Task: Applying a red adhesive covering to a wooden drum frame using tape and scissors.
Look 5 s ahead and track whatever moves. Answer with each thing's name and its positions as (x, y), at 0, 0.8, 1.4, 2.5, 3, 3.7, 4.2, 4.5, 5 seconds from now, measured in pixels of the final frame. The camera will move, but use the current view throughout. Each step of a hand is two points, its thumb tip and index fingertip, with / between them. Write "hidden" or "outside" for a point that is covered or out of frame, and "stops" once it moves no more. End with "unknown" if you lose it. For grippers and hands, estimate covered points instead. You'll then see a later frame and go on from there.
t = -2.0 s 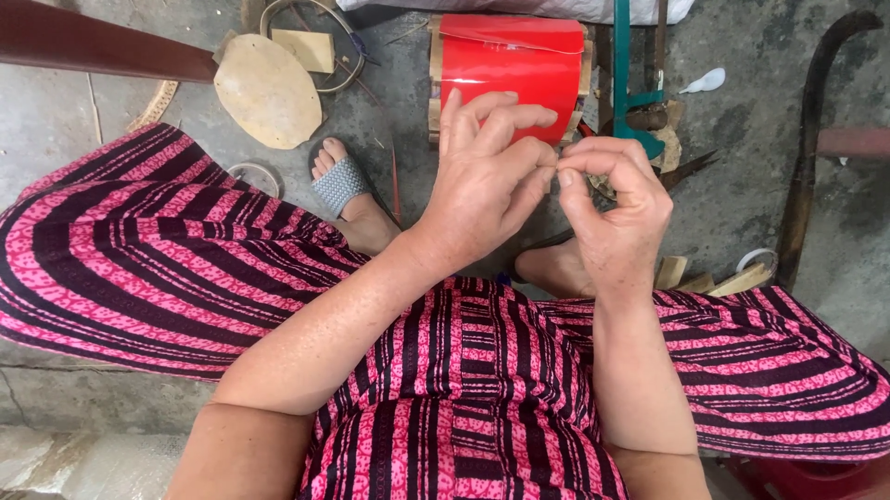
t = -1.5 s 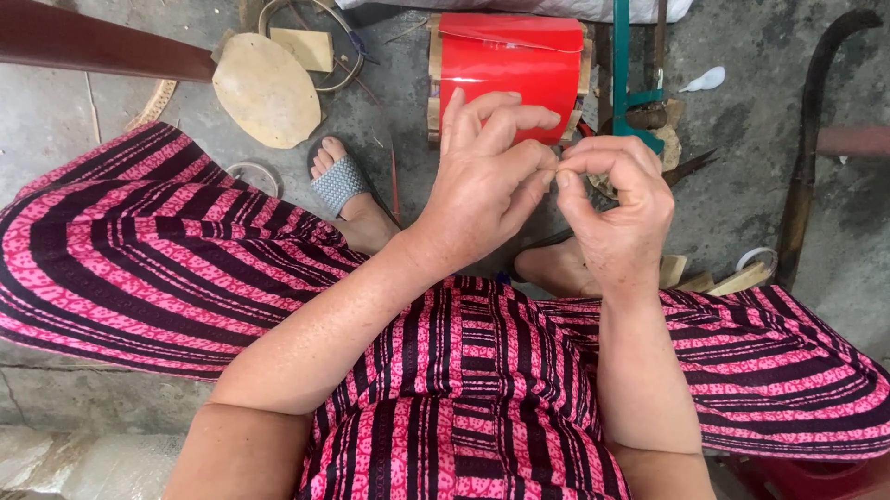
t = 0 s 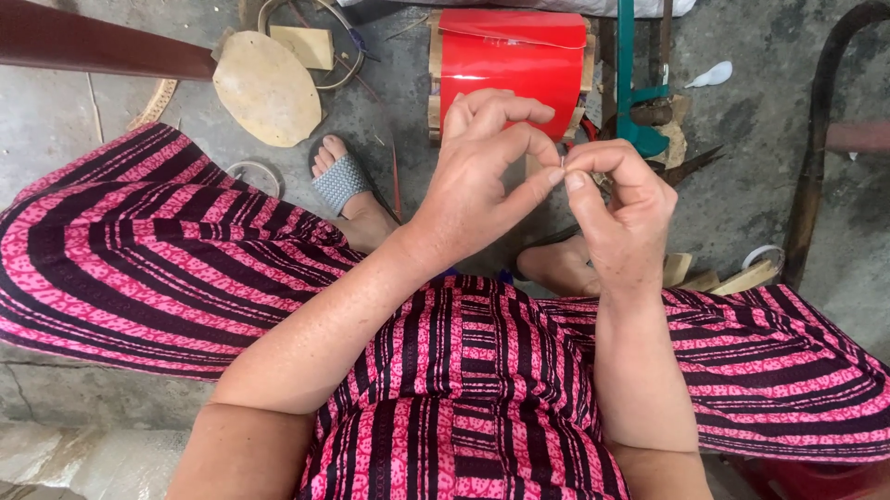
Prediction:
small piece of double-sided tape: (563, 162) (564, 163) (563, 161) (566, 156) (565, 155) (531, 137) (540, 125) (537, 88) (486, 47)
small white tape backing paper: hidden hidden hidden hidden (557, 150) (511, 131) (491, 100) (347, 36) (347, 36)
left hand: (563, 169)/(550, 171) (553, 164)/(557, 172) (550, 163)/(553, 167) (553, 157)/(548, 164) (540, 151)/(541, 155) (519, 102)/(543, 120) (500, 100)/(503, 107) (409, 54)/(399, 33) (449, 50)/(443, 37)
right hand: (575, 169)/(568, 175) (576, 171)/(569, 174) (579, 169)/(572, 174) (577, 160)/(573, 166) (576, 157)/(573, 164) (538, 136)/(542, 137) (549, 123)/(550, 125) (547, 90)/(546, 90) (490, 45)/(492, 51)

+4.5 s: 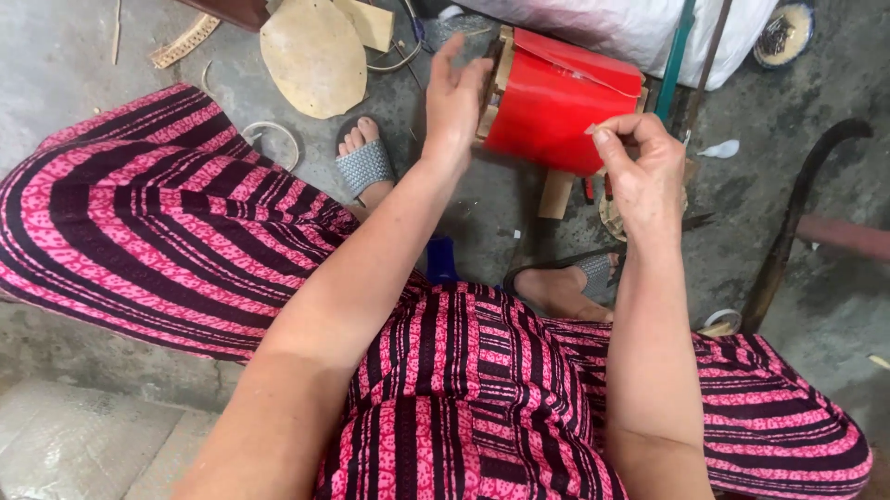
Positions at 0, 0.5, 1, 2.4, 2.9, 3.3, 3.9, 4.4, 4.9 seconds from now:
wooden drum frame with red covering: (565, 101) (550, 96) (549, 100) (548, 99) (546, 96) stops
small piece of double-sided tape: (591, 129) (544, 74) (520, 61) (527, 61) (530, 62) (532, 61) hidden hidden hidden
left hand: (475, 64)/(466, 39) (506, 66)/(501, 51) (506, 77)/(506, 54) (508, 74)/(503, 54) (506, 73)/(507, 66) (507, 79)/(528, 65) (504, 83)/(527, 63) (508, 80)/(526, 68) (505, 78)/(508, 63)
right hand: (600, 134)/(600, 133) (549, 73)/(549, 79) (533, 70)/(518, 67) (548, 69)/(527, 64) (548, 69)/(535, 63) (543, 64)/(533, 64) (552, 85)/(542, 61) (544, 89)/(536, 60) (565, 87)/(555, 73)

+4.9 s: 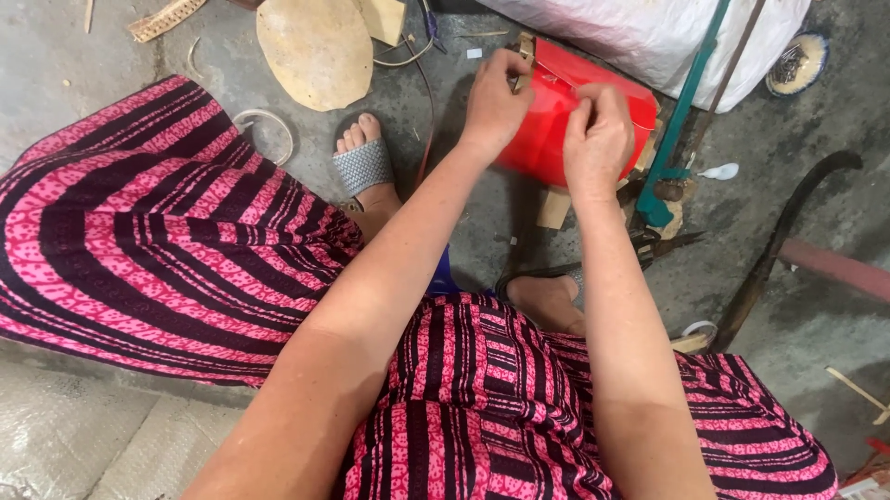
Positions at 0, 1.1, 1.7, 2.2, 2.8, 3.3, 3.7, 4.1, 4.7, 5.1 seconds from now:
wooden drum frame with red covering: (573, 112) (571, 139) (654, 162) (654, 143) (715, 192) (742, 207) (684, 191) (681, 189) (663, 177) (741, 169)
left hand: (524, 89)/(528, 75) (540, 90)/(528, 103) (596, 199)/(584, 155) (513, 127)/(521, 116) (571, 220)/(571, 185) (578, 256)/(576, 217) (550, 184)/(554, 188) (588, 204)/(560, 208) (576, 218)/(542, 201) (582, 189)/(556, 123)
right hand: (586, 107)/(577, 91) (654, 161)/(647, 150) (715, 206)/(709, 198) (667, 265)/(699, 255) (769, 300)/(830, 244) (753, 293)/(865, 284) (692, 272)/(778, 260) (681, 264)/(778, 250) (751, 247)/(744, 211) (775, 292)/(782, 257)

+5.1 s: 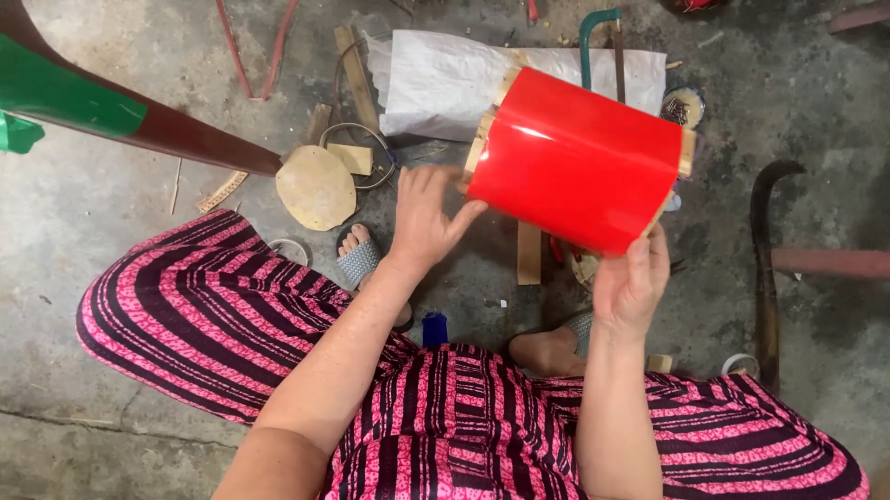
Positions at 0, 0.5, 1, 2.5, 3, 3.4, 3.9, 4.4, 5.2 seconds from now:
wooden drum frame with red covering: (577, 161) (556, 169) (551, 170) (523, 176) (523, 211) (506, 184) (495, 176) (491, 181) (482, 171)
left hand: (487, 206)/(459, 172) (472, 182)/(457, 153) (463, 180)/(455, 149) (436, 172)/(434, 149) (450, 204)/(449, 206) (435, 177)/(456, 188) (447, 157)/(441, 147) (459, 188)/(448, 156) (514, 221)/(508, 179)
right hand: (644, 235)/(643, 212) (611, 241)/(622, 210) (611, 234)/(624, 201) (564, 244)/(578, 215) (509, 255)/(532, 219) (477, 233)/(476, 208) (507, 205)/(516, 179) (551, 188)/(546, 178) (573, 191)/(557, 182)

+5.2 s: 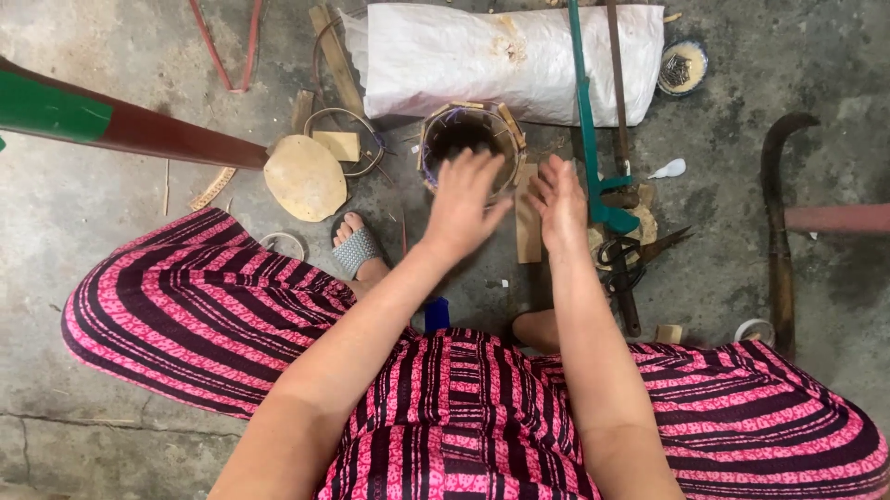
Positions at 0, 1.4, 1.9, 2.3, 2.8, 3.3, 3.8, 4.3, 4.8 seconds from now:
wooden drum frame with red covering: (470, 149) (514, 165) (536, 164) (555, 145) (533, 155) (508, 173) (483, 163) stops
left hand: (508, 199)/(498, 155) (483, 203)/(481, 197) (484, 193)/(471, 180) (476, 171)/(460, 168) (448, 148)/(463, 151) (451, 149)/(459, 165) (464, 165)/(468, 168) (470, 170)/(473, 177) (476, 169)/(474, 158)
right hand: (569, 163)/(553, 155) (611, 161)/(584, 164) (636, 160)/(610, 157) (658, 156)/(650, 144) (641, 163)/(626, 152) (587, 165)/(592, 151) (484, 205)/(483, 183) (478, 206)/(480, 191) (475, 209)/(473, 198)

